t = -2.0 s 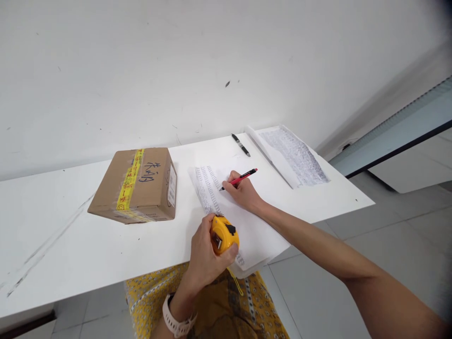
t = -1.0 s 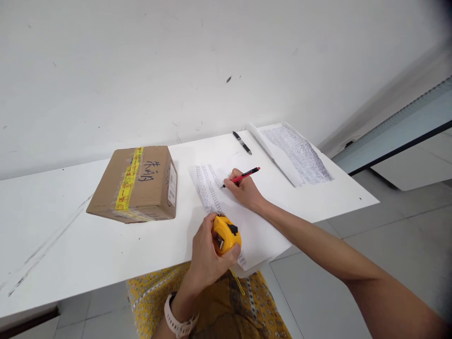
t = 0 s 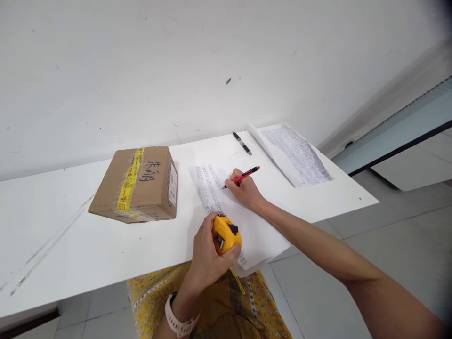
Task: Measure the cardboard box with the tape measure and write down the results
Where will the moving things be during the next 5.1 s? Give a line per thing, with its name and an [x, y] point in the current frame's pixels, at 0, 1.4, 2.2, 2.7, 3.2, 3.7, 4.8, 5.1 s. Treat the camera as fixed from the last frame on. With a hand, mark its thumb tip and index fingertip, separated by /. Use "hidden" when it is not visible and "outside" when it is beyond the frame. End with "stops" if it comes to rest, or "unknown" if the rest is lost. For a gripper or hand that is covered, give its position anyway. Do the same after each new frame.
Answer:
yellow tape measure: [227, 235] [226, 237] [142, 308] [112, 272] [109, 285] [110, 284] outside [53, 178]
red pen: [241, 177] [235, 187] [194, 234] stops
left hand: [236, 243]/[220, 217] [237, 245]/[222, 218] outside/[145, 248] [70, 285]/[112, 264] [51, 304]/[103, 277] [61, 302]/[110, 267] [4, 161]/[23, 179] [58, 150]/[65, 166]
right hand: [226, 182]/[236, 185] [235, 182]/[225, 177] [134, 263]/[150, 259] [137, 144]/[147, 148] [137, 156]/[136, 159] [136, 157]/[140, 160] [160, 192]/[170, 191] [152, 190]/[160, 192]

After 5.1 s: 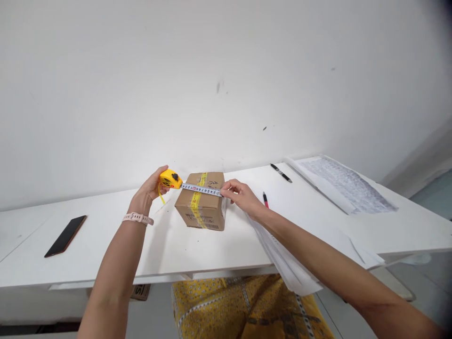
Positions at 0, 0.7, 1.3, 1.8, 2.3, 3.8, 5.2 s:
yellow tape measure: [170, 180] [174, 185] [167, 188] [167, 188] [162, 219] [204, 213] [215, 226]
cardboard box with yellow tape: [201, 200] [201, 200] [201, 200] [201, 200] [201, 200] [203, 184] [203, 184]
left hand: [170, 167]/[171, 176] [174, 172]/[178, 181] [167, 175]/[169, 184] [167, 174]/[169, 183] [161, 203]/[175, 193] [205, 207]/[205, 203] [216, 221]/[214, 214]
right hand: [221, 192]/[224, 195] [220, 191]/[214, 192] [222, 190]/[214, 194] [221, 190]/[214, 193] [220, 183]/[214, 186] [210, 162]/[207, 166] [211, 164]/[197, 163]

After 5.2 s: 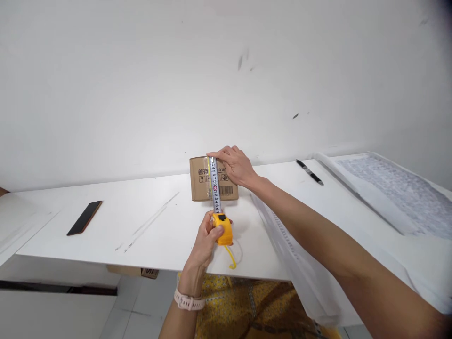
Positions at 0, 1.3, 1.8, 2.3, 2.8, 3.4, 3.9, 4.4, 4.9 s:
yellow tape measure: [223, 229] [285, 280] [308, 261] [307, 266] stops
red pen: [288, 210] [288, 210] [299, 213] [316, 186] [319, 202] [315, 202] stops
cardboard box with yellow tape: [213, 178] [216, 191] stops
left hand: [225, 225]/[223, 215] [299, 301]/[280, 246] [326, 275]/[312, 244] [323, 284]/[311, 248] [319, 283]/[310, 247] stops
right hand: [223, 157]/[207, 155] [309, 208]/[296, 211] [296, 196]/[287, 196] [297, 192]/[296, 201] [293, 203]/[300, 207] [291, 204]/[305, 211] stops

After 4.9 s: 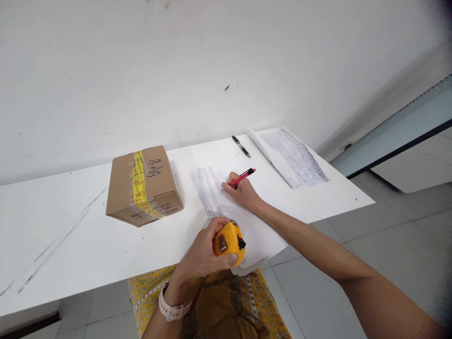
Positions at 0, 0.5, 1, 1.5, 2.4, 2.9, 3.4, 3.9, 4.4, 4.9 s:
yellow tape measure: [230, 244] [230, 244] [230, 244] [229, 244] [178, 292] [128, 283] [159, 268] [156, 259] [50, 328] [24, 211]
red pen: [239, 179] [239, 178] [240, 177] [240, 177] [222, 216] stops
left hand: [239, 258]/[234, 225] [239, 258]/[235, 226] [239, 258]/[234, 225] [240, 258]/[234, 226] [175, 321]/[174, 239] [100, 277]/[147, 248] [111, 286]/[152, 257] [114, 271]/[150, 247] outside/[82, 265] [34, 189]/[74, 186]
right hand: [223, 186]/[233, 189] [224, 185]/[234, 188] [225, 185]/[235, 187] [225, 182]/[235, 186] [171, 230]/[182, 237] unknown

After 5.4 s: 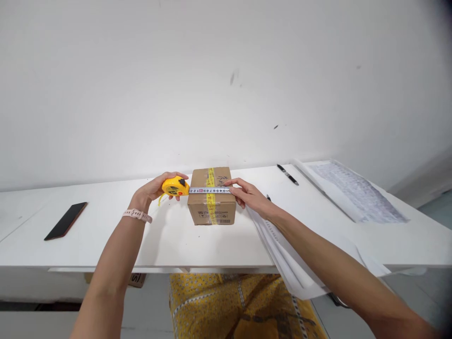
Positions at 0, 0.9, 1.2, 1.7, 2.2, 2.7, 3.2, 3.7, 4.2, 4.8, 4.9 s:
yellow tape measure: [174, 186] [173, 188] [174, 202] [174, 242] [177, 205] [203, 192] [207, 203] [205, 207] [203, 208] [194, 242] [200, 249]
cardboard box with yellow tape: [212, 196] [212, 196] [212, 196] [212, 196] [206, 181] [206, 175] [206, 173] [206, 173] [206, 173] [202, 183] [203, 183]
left hand: [179, 176]/[188, 180] [178, 177]/[187, 181] [177, 201]/[192, 189] [171, 245]/[182, 222] [174, 202]/[182, 194] [202, 184]/[207, 183] [206, 195]/[211, 191] [202, 200]/[208, 198] [200, 199]/[206, 196] [185, 232]/[196, 223] [191, 239]/[201, 229]
right hand: [230, 189]/[224, 187] [228, 188]/[225, 189] [233, 184]/[237, 191] [228, 217]/[218, 185] [212, 171]/[209, 166] [213, 159]/[205, 148] [212, 156]/[202, 153] [213, 155]/[203, 153] [213, 155]/[203, 154] [211, 180]/[203, 174] [214, 191]/[205, 183]

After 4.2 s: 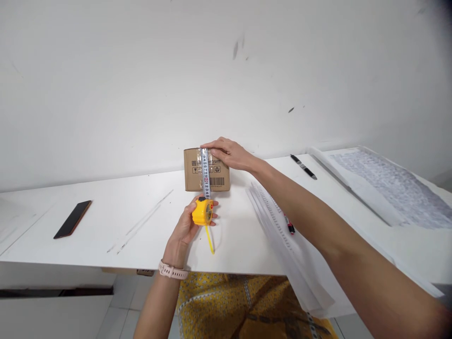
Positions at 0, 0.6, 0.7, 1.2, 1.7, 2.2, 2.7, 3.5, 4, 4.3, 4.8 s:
yellow tape measure: [203, 211] [191, 254] [197, 263] [329, 320] [362, 280] [295, 261] stops
red pen: [290, 225] [290, 225] [290, 225] [290, 225] [290, 225] [294, 210] [313, 195] [314, 201] stops
cardboard box with yellow tape: [207, 169] [203, 181] stops
left hand: [198, 202]/[206, 196] [179, 243]/[193, 230] [186, 252]/[199, 237] [331, 311]/[324, 274] [377, 278]/[335, 238] [291, 246]/[278, 232] stops
right hand: [212, 150]/[201, 149] [211, 180]/[202, 173] [214, 193]/[204, 184] [361, 212]/[349, 214] [374, 235]/[366, 242] [293, 200]/[288, 204] [291, 198]/[292, 201] [289, 203]/[301, 209] stops

